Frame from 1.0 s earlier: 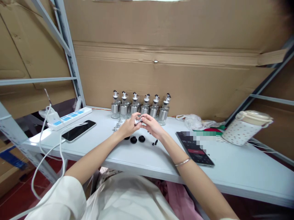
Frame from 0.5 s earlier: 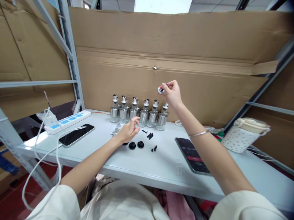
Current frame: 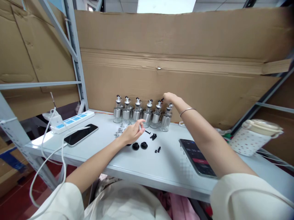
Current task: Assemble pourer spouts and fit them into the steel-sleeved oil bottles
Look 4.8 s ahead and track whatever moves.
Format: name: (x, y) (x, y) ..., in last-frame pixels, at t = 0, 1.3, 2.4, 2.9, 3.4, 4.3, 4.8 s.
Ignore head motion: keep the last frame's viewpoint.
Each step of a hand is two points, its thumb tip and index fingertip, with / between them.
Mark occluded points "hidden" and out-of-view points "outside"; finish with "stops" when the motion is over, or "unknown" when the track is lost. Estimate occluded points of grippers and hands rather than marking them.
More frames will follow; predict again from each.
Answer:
assembled silver and black pourer spout: hidden (150, 97) (149, 103) (149, 104) (149, 106) (139, 98) (158, 94)
steel-sleeved glass oil bottle: hidden (139, 114) (138, 119) (139, 120) (139, 122) (135, 117) (155, 114)
left hand: (143, 129)/(144, 122) (145, 126)/(133, 108) (145, 128)/(138, 120) (144, 129)/(138, 122) (145, 130)/(138, 122) (142, 123)/(136, 117) (134, 119)/(132, 114)
right hand: (162, 105)/(162, 102) (140, 100)/(144, 102) (152, 85)/(143, 98) (154, 89)/(139, 98) (152, 92)/(146, 92) (136, 101)/(137, 102) (155, 96)/(156, 97)

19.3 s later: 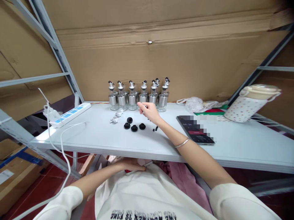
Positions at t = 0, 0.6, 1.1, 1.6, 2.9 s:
white-edged smartphone: hidden (140, 178) (82, 132) hidden (71, 131)
left hand: (146, 168)/(140, 167) (138, 199)/(137, 165) (92, 131)/(81, 130) unknown
right hand: (137, 103)/(142, 113) (137, 103)/(142, 114) (137, 103)/(141, 114) (138, 103)/(142, 114) (142, 100)/(140, 105)

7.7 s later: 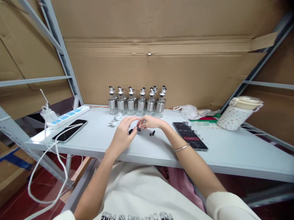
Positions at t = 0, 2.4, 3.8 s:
silver spout body: (142, 124) (136, 124) (136, 124)

